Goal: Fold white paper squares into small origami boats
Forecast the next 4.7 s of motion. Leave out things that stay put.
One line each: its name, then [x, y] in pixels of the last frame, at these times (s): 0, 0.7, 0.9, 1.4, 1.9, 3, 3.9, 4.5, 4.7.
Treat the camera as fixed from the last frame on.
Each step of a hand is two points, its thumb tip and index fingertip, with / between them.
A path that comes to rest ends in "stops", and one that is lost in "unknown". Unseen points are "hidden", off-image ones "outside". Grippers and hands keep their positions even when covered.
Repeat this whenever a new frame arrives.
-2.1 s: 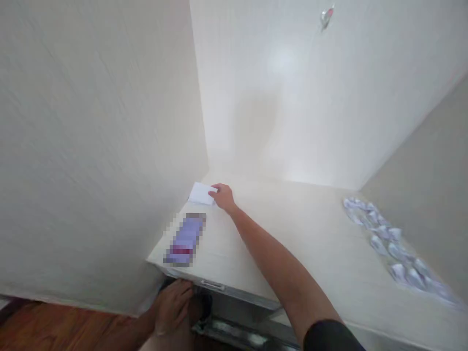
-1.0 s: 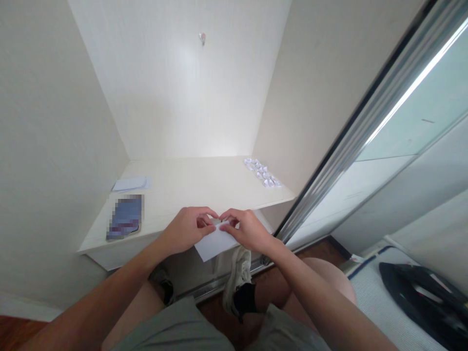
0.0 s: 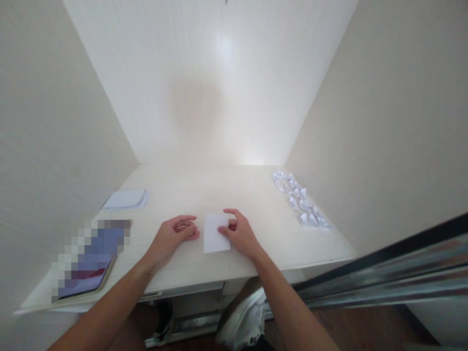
white paper square: [216, 232] [214, 236] [211, 232] [204, 229] [208, 228] [207, 233] stops
right hand: [219, 229]/[221, 212] [215, 229]/[223, 213] [221, 224]/[224, 215] [216, 238]/[207, 240] [211, 226]/[215, 234] [214, 227]/[214, 224] stops

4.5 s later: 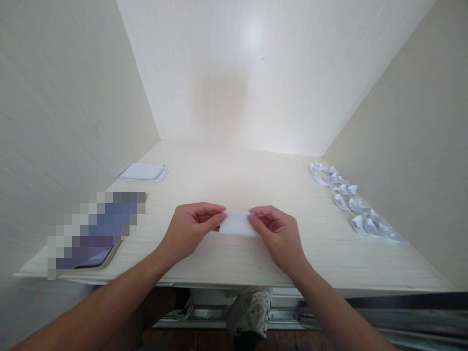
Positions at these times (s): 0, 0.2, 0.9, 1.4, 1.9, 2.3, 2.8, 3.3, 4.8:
white paper square: [238, 223] [237, 223] [237, 231] [238, 235] [239, 229] [236, 229] [234, 224] [230, 217] [233, 214]
left hand: [227, 215]/[226, 210] [227, 215]/[226, 210] [229, 221]/[230, 218] [233, 230]/[233, 214] [234, 230]/[232, 209] [233, 228]/[231, 203] [233, 228]/[230, 197] [232, 226]/[221, 188] [225, 228]/[226, 220]
right hand: [249, 215]/[248, 214] [248, 215]/[248, 214] [238, 222]/[235, 229] [238, 222]/[238, 232] [239, 218]/[240, 228] [238, 216]/[239, 226] [236, 213]/[236, 221] [234, 207]/[233, 214] [240, 205]/[241, 212]

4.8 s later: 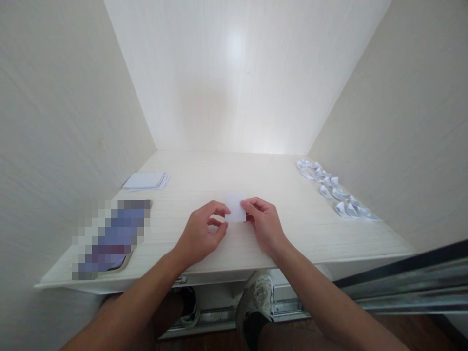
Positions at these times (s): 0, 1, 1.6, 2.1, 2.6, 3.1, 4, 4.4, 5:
white paper square: [235, 210] [230, 202] [232, 205] [233, 209] [233, 210] [232, 211] [231, 212] [231, 214] [228, 221]
left hand: [229, 222]/[229, 215] [225, 212]/[226, 207] [222, 212]/[224, 212] [226, 209]/[224, 200] [228, 209]/[226, 206] [227, 206]/[224, 204] [229, 207]/[224, 204] [229, 210]/[225, 206] [229, 216]/[227, 214]
right hand: [240, 201]/[242, 207] [234, 213]/[232, 207] [235, 210]/[236, 217] [231, 213]/[232, 220] [230, 214]/[232, 221] [229, 216]/[234, 223] [233, 209]/[233, 203] [233, 208]/[232, 206] [231, 214]/[230, 219]

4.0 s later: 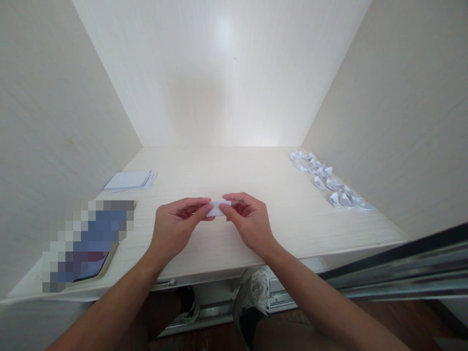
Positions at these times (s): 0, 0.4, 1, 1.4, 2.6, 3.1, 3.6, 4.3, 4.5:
white paper square: [218, 209] [218, 211] [216, 219] [215, 222] [217, 222] [216, 218] [219, 217] stops
left hand: [215, 204]/[210, 201] [216, 207]/[212, 202] [216, 214]/[215, 211] [217, 214]/[215, 209] [220, 215]/[215, 211] [222, 214]/[216, 207] [226, 216]/[217, 210] [227, 218]/[218, 195] [228, 218]/[218, 191]
right hand: [220, 206]/[221, 199] [220, 205]/[219, 203] [220, 210]/[219, 216] [218, 215]/[218, 220] [219, 213]/[218, 219] [220, 211]/[218, 218] [222, 208]/[221, 215] stops

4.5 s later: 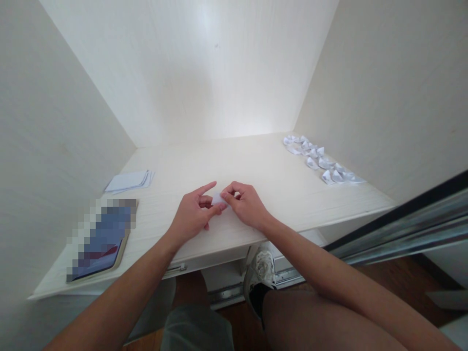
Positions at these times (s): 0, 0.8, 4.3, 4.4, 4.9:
left hand: [228, 203]/[216, 180] [232, 207]/[217, 178] [225, 299]/[225, 294] [220, 262]/[221, 262] [215, 200]/[216, 193]

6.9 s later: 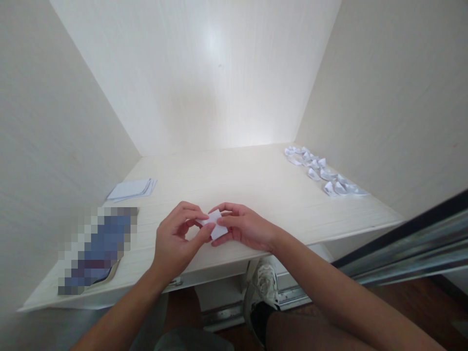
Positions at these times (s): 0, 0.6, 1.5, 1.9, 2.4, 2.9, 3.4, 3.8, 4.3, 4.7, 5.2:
white paper square: [215, 225] [209, 236] [205, 234] [206, 235] [209, 235] stops
left hand: [211, 224]/[209, 218] [208, 225]/[207, 210] [200, 220]/[196, 217] [203, 224]/[200, 222] [200, 234]/[209, 230] [195, 240]/[208, 231] [196, 238]/[209, 231] [194, 237]/[208, 232] [196, 237]/[209, 231] [194, 239]/[208, 231] [193, 245]/[209, 236]
right hand: [214, 221]/[214, 214] [214, 232]/[214, 231] [212, 237]/[216, 236] [212, 235]/[213, 236] [213, 236]/[213, 236] [213, 235]/[212, 234] [214, 235]/[210, 234] [215, 235]/[209, 232] [215, 236]/[209, 232] [216, 237]/[210, 234] [220, 239]/[211, 230]

